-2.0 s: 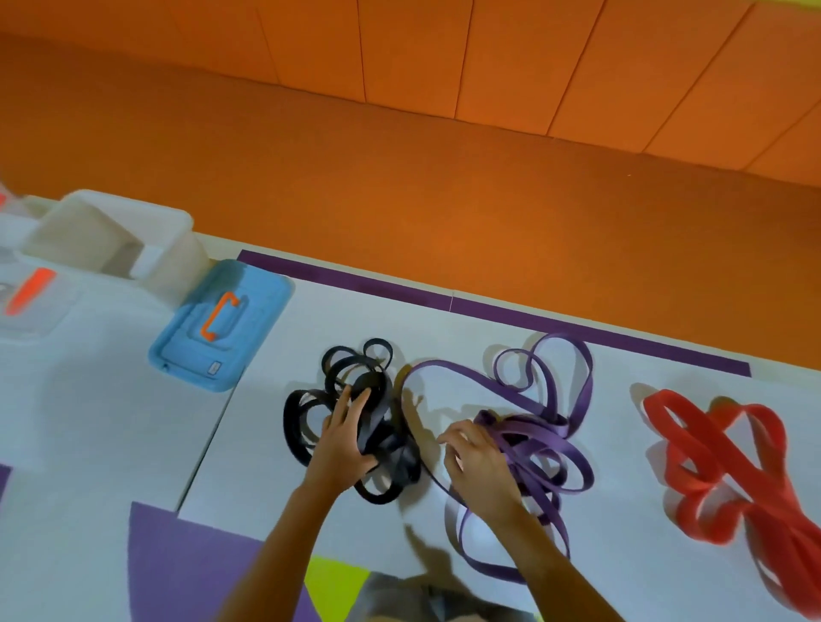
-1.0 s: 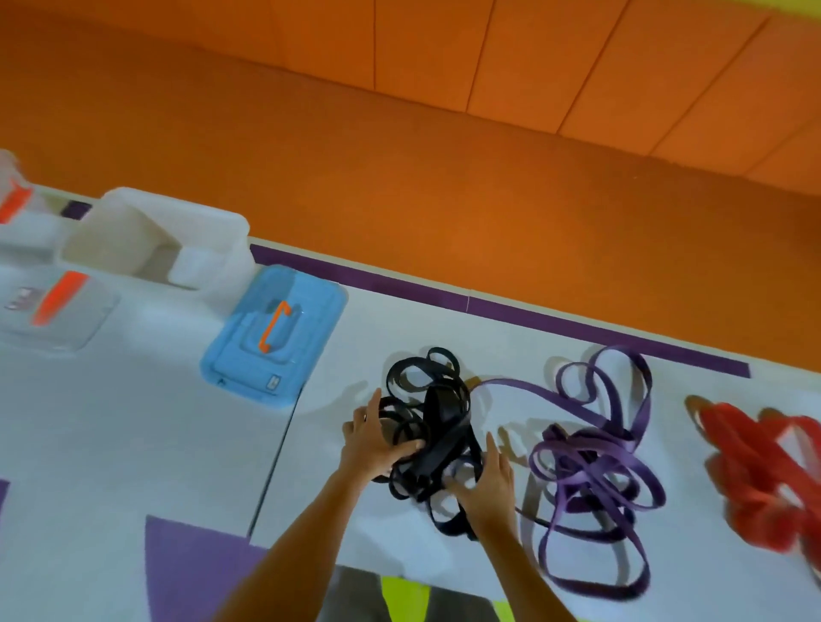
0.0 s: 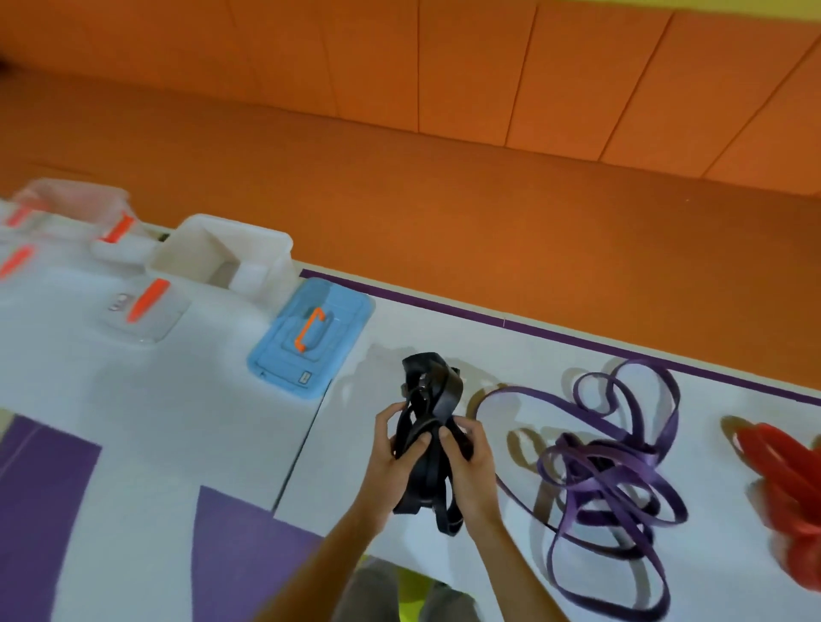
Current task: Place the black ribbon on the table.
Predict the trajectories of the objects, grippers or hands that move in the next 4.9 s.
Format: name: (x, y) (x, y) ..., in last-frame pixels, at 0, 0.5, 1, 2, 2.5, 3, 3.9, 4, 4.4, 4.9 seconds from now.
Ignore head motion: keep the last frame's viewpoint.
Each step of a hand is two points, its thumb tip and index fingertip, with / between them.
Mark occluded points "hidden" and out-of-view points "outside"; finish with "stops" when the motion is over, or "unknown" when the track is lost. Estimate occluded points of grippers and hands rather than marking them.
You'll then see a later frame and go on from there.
black ribbon: (430, 433) (208, 400) outside outside outside outside outside outside outside outside
left hand: (426, 439)/(412, 408) (254, 390)/(228, 353) outside outside outside outside outside outside outside outside
right hand: (443, 432)/(447, 424) (285, 374)/(284, 363) outside outside outside outside outside outside outside outside

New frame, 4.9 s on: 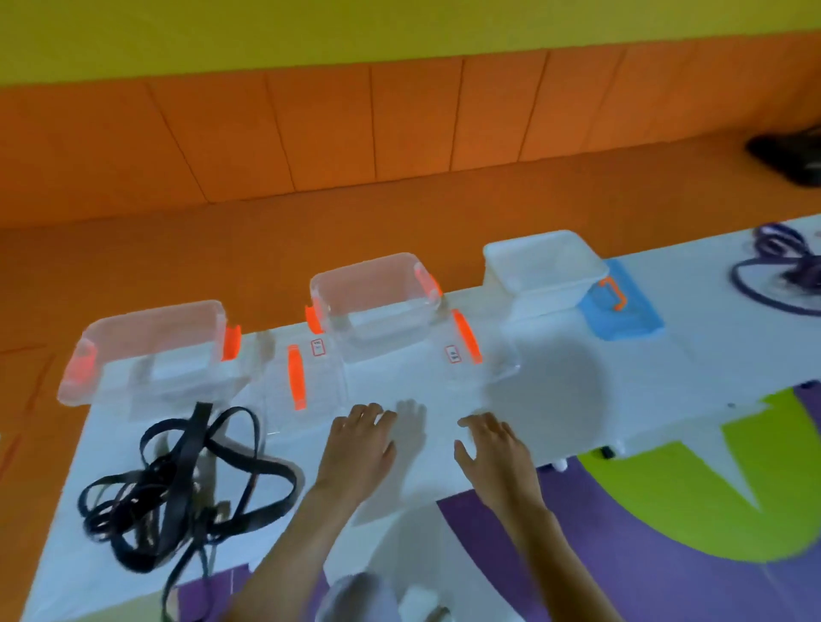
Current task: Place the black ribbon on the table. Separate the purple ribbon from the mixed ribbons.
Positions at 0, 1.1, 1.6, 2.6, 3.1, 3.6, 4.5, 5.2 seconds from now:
purple ribbon: (788, 267) (788, 267) (788, 267) outside outside outside outside outside
left hand: (391, 433)/(396, 403) (806, 335)/(804, 329) outside outside/(820, 260) outside/(815, 279) outside outside outside
right hand: (458, 439)/(459, 419) outside outside outside outside outside outside (791, 325)/(812, 295)

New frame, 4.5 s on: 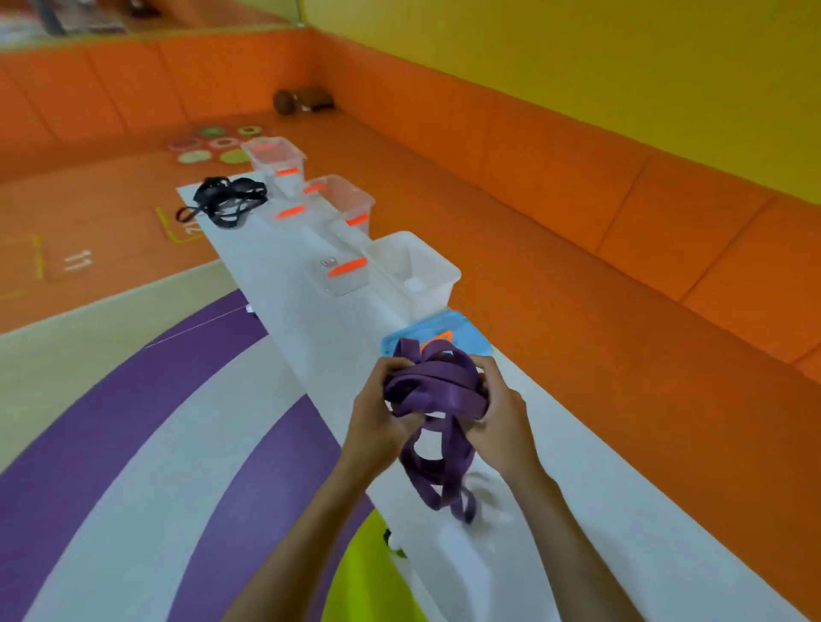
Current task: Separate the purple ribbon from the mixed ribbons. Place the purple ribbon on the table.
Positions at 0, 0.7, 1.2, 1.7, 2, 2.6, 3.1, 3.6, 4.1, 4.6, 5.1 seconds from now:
purple ribbon: (436, 400) (246, 244) (238, 184) (265, 202) (276, 240) stops
left hand: (419, 418)/(417, 371) (218, 235)/(208, 210) (221, 172)/(212, 148) (249, 186)/(253, 170) (261, 217)/(273, 207) (265, 231)/(286, 209) (267, 231)/(289, 223) (289, 281)/(311, 278) (316, 411)/(343, 419) outside outside
right hand: (450, 410)/(456, 368) (249, 236)/(238, 201) (233, 176)/(234, 150) (256, 189)/(271, 178) (268, 229)/(285, 221) (256, 231)/(298, 231) (271, 228)/(296, 234) (278, 307)/(301, 310) (299, 452)/(322, 467) outside outside

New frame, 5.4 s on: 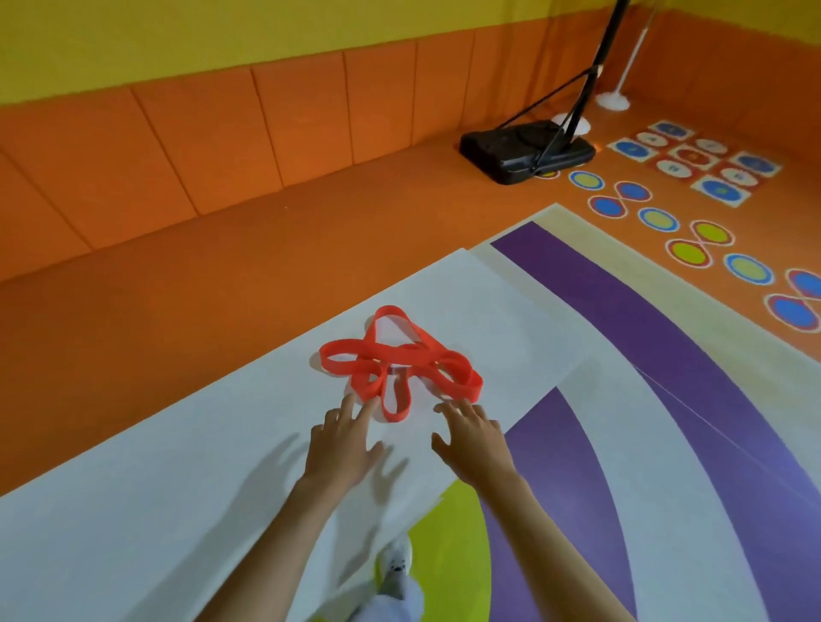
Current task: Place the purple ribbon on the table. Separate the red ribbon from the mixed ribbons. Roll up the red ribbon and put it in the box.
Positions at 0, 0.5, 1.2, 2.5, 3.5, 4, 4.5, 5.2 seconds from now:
red ribbon: (399, 363) (402, 359) (401, 361) outside outside outside outside outside
left hand: (386, 439)/(374, 394) (411, 367)/(374, 330) (392, 330)/(371, 325) outside unknown
right hand: (433, 432)/(437, 403) (445, 372)/(451, 336) (427, 357)/(423, 347) outside unknown

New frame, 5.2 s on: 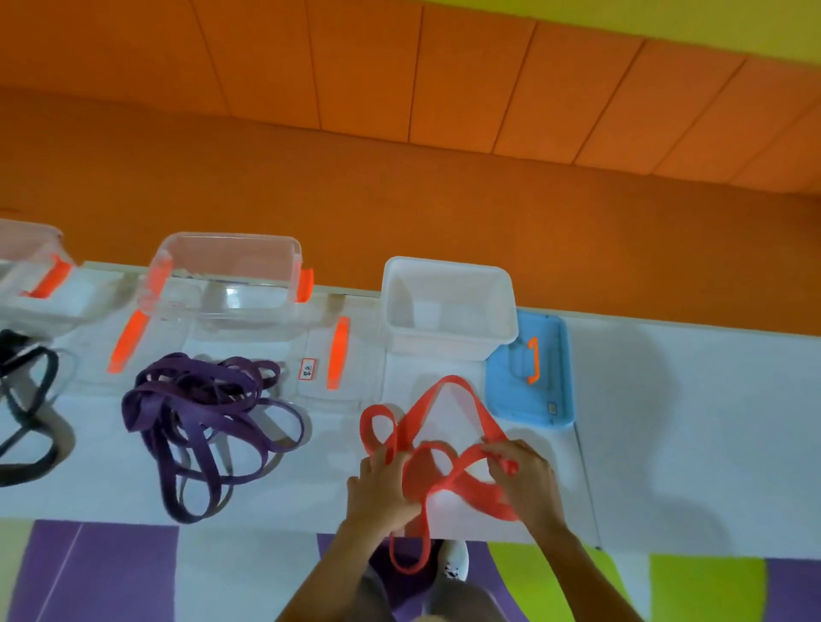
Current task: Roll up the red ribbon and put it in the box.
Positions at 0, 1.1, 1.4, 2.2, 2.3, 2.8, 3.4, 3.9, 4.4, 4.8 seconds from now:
red ribbon: (436, 464) (491, 398) (495, 393) (488, 387) (491, 383) (487, 369) (506, 352) (499, 352) (488, 347) (500, 317)
left hand: (424, 497)/(414, 450) (499, 400)/(483, 365) (502, 390)/(490, 350) (494, 360)/(485, 346) (496, 352)/(486, 347) (495, 354)/(494, 332) (516, 337)/(496, 297) (508, 348)/(505, 311) (498, 332)/(495, 301) (504, 310)/(503, 265)
right hand: (491, 467)/(480, 449) (495, 370)/(515, 361) (518, 361)/(523, 353) (505, 353)/(487, 341) (501, 355)/(487, 335) (498, 357)/(496, 337) (540, 328)/(517, 302) (526, 343)/(522, 306) (499, 354)/(501, 304) (512, 325)/(508, 284)

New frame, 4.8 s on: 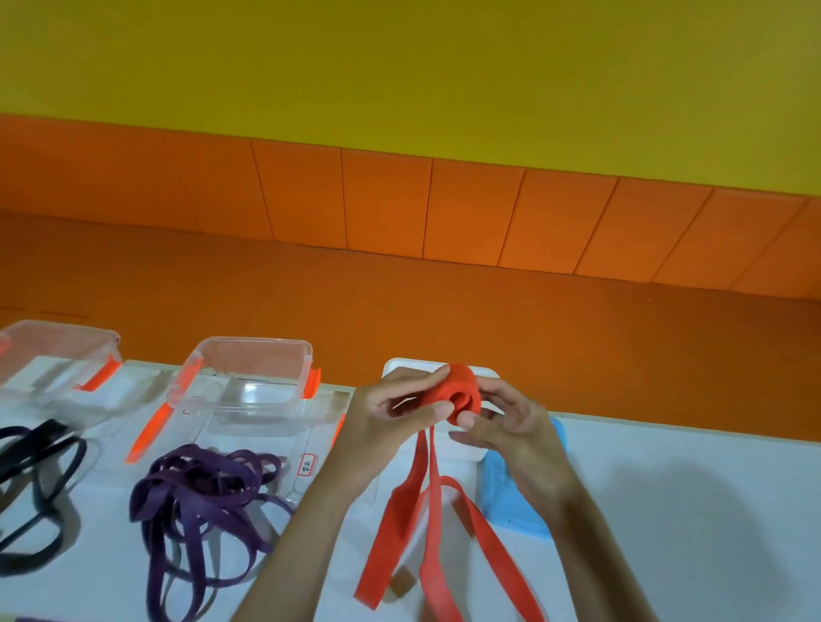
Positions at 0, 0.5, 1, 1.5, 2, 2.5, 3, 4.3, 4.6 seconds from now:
red ribbon: (449, 408) (461, 411) (480, 411) (470, 414) (469, 417) (474, 391) (465, 404) (468, 402) (472, 393)
left hand: (450, 402)/(448, 365) (463, 411)/(455, 375) (492, 414)/(479, 366) (482, 424)/(481, 377) (484, 430)/(483, 381) (481, 425)/(458, 381) (479, 409)/(467, 365) (466, 416)/(458, 374) (474, 406)/(470, 361)
right hand: (457, 415)/(458, 381) (480, 402)/(474, 378) (498, 414)/(502, 378) (479, 428)/(487, 381) (477, 434)/(477, 377) (479, 392)/(486, 356) (480, 407)/(481, 367) (490, 409)/(494, 378) (481, 401)/(487, 358)

